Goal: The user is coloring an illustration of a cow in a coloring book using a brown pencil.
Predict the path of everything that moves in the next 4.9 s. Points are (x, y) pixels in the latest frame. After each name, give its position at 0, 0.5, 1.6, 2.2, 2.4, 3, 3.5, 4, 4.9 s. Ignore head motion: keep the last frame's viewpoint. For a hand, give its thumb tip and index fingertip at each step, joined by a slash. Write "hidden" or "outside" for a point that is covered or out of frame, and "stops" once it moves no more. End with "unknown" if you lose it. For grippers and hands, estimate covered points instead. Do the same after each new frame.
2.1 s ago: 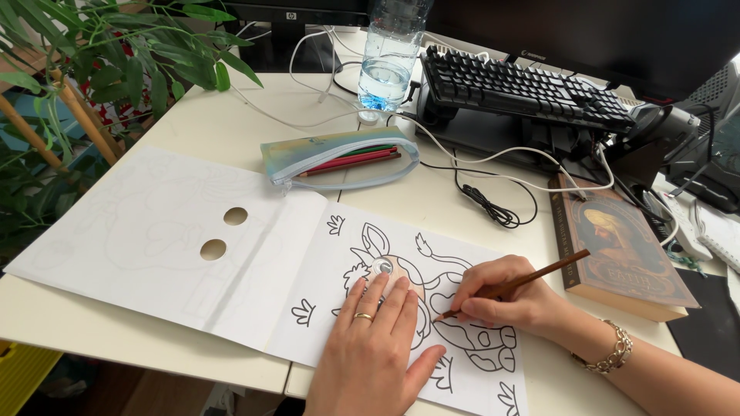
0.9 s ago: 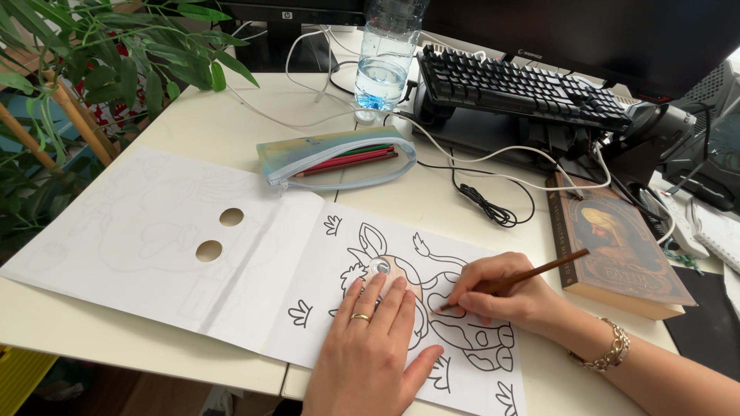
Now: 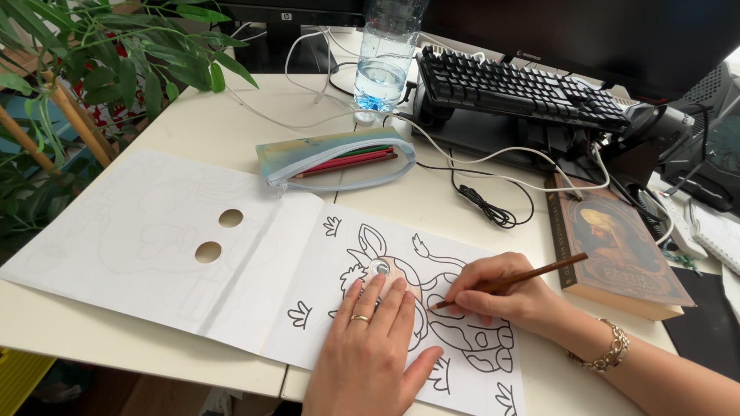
brown colored pencil: (509, 281) (509, 280) (509, 284) (513, 282) (514, 283) (517, 289) (514, 288) (515, 281) (537, 324)
open coloring book: (291, 278) (291, 278) (291, 278) (291, 278) (291, 278) (291, 278) (291, 278) (291, 278) (298, 300)
left hand: (436, 356)/(404, 293) (436, 356)/(403, 291) (436, 358)/(403, 293) (436, 358)/(404, 294) (437, 359)/(405, 295) (437, 359)/(404, 295) (438, 359)/(404, 295) (439, 360)/(405, 296) (453, 344)/(412, 286)
right hand: (460, 294)/(450, 297) (460, 292)/(449, 292) (459, 291)/(448, 292) (462, 295)/(452, 295) (463, 296)/(453, 296) (464, 297)/(454, 297) (463, 295)/(452, 295) (462, 290)/(452, 290) (486, 303)/(475, 294)

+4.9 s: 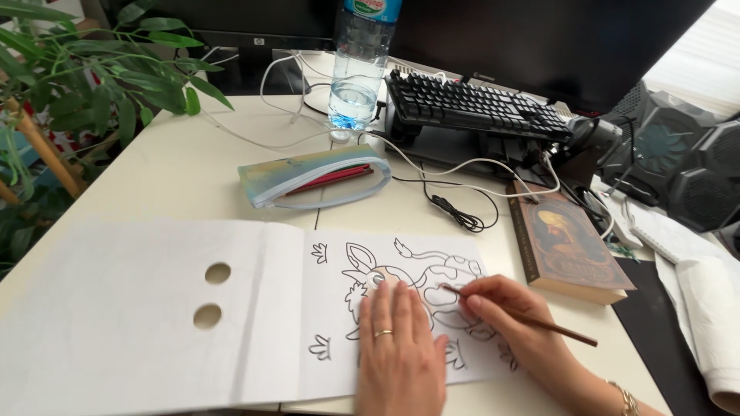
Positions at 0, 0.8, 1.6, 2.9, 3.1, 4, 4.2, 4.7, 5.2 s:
brown colored pencil: (519, 315) (493, 303) (492, 305) (487, 306) (488, 305) (490, 300) (491, 303) (496, 299) (492, 304)
left hand: (449, 341)/(408, 291) (441, 357)/(436, 328) (436, 351)/(435, 325) stops
right hand: (474, 301)/(463, 293) (457, 296)/(448, 289) (457, 299)/(446, 292) (454, 297)/(443, 289) (456, 296)/(445, 287) (458, 290)/(447, 282) (459, 292)/(448, 283) (460, 290)/(450, 281) (458, 296)/(447, 285)

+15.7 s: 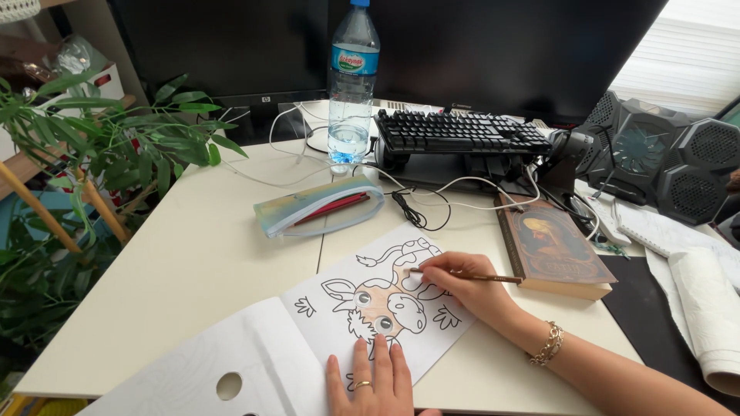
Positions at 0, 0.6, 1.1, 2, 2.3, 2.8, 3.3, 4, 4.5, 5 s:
left hand: (434, 415)/(392, 345) (415, 361)/(401, 321) (416, 349)/(411, 311) (412, 346)/(410, 326) (402, 339)/(408, 323) (408, 338)/(409, 326) (416, 339)/(412, 321) (387, 342)/(404, 329) (404, 346)/(407, 327) (396, 345)/(403, 327)

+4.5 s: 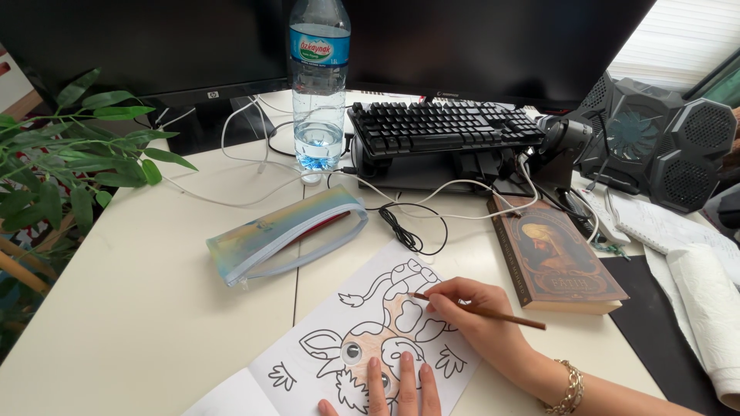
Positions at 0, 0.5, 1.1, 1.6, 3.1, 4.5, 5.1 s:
brown colored pencil: (476, 310) (476, 313) (478, 299) (473, 306) (473, 307) (467, 255) (470, 254)
open coloring book: (295, 379) (295, 379) (295, 379) (295, 379) (295, 379) (272, 398) (271, 406)
left hand: (411, 386)/(414, 368) (401, 385)/(410, 368) (412, 393)/(412, 369) (408, 399)/(410, 372) (420, 403)/(414, 373) outside/(409, 376) outside/(408, 374)
right hand: (435, 304)/(425, 302) (435, 303)/(426, 300) (438, 291)/(429, 286) (434, 293)/(426, 288) (433, 294)/(424, 288) (439, 274)/(434, 279) (439, 275)/(434, 280)

